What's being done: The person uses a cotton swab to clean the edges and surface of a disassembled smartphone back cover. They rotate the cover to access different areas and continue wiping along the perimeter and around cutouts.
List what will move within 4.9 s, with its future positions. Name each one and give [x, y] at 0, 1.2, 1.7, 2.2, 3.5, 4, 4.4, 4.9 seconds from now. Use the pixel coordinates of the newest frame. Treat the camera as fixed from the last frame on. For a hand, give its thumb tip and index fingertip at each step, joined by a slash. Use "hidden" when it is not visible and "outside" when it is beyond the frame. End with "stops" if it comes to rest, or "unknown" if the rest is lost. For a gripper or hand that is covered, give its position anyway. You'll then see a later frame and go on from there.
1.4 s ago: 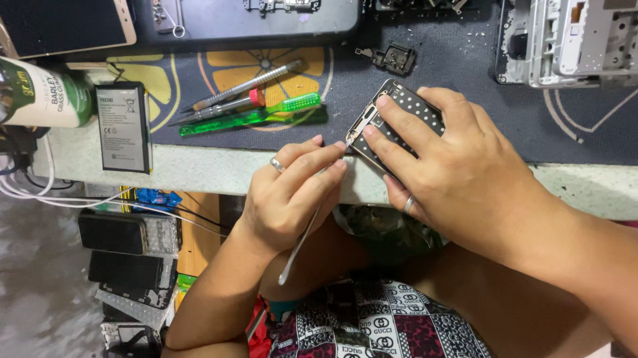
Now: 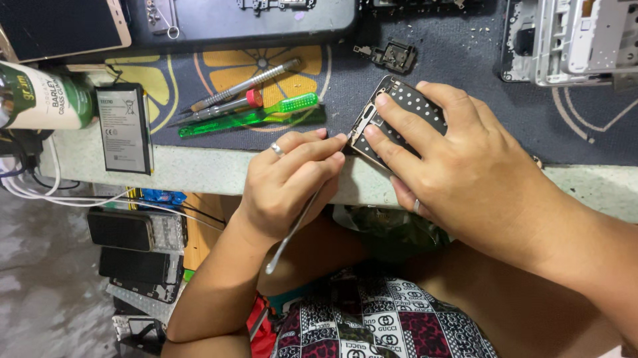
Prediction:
thin metal pry tool: [306, 211] [315, 211] [311, 205] [312, 210] [327, 208] [322, 210] [312, 205] [318, 194]
left hand: [341, 165]/[338, 156] [344, 160]/[343, 152] [342, 158]/[339, 154] [346, 154]/[340, 154] [350, 157]/[348, 148] [349, 156]/[346, 152] [350, 150]/[344, 152] [349, 146]/[344, 145]

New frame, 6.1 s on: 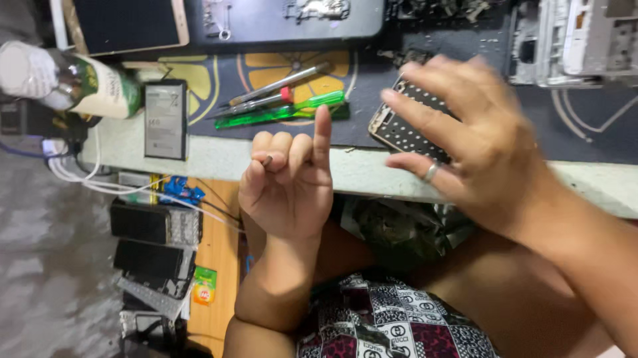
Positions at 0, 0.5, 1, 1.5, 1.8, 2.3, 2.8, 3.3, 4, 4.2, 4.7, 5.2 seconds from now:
black perforated phone frame with gold rim: [447, 137] [447, 137] [447, 137] [447, 137] [447, 137] [447, 137] [447, 137] [447, 137] [439, 126] [438, 128] [445, 125] [449, 128]
thin metal pry tool: [267, 162] [314, 254] [294, 217] [277, 186] [280, 192] [289, 270] [297, 253] [301, 238] [325, 186] [329, 187] [338, 187] [341, 191]
left hand: [254, 171]/[262, 167] [358, 259]/[350, 247] [277, 221]/[276, 224] [266, 186]/[272, 185] [267, 194]/[274, 194] [306, 309]/[306, 295] [323, 297]/[319, 285] [332, 287]/[330, 271] [358, 145]/[356, 138] [360, 150]/[359, 141] [366, 145]/[361, 143] [367, 146]/[361, 146]
right hand: [393, 166]/[390, 98] [376, 174]/[365, 168] [450, 171]/[439, 170] [367, 157]/[347, 152] [365, 164]/[351, 160] [379, 238]/[366, 220] [400, 202]/[389, 188] [413, 203]/[394, 187] [411, 159]/[383, 115] [410, 162]/[384, 119] [411, 160]/[384, 124] [412, 164]/[385, 124]

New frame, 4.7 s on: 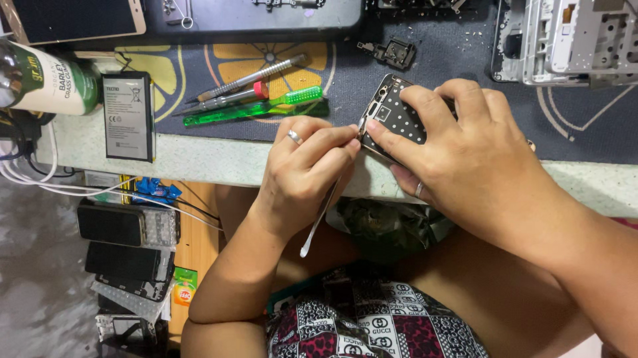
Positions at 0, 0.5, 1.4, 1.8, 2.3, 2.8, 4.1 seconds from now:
thin metal pry tool: [328, 197] [330, 202] [333, 192] [334, 195] [335, 199] [340, 188] [346, 199]
right hand: [404, 166]/[376, 128] [405, 169]/[376, 128] [405, 168]/[373, 126] [405, 170]/[375, 125] [405, 169]/[375, 124] [405, 171]/[376, 124] [404, 179]/[370, 144]

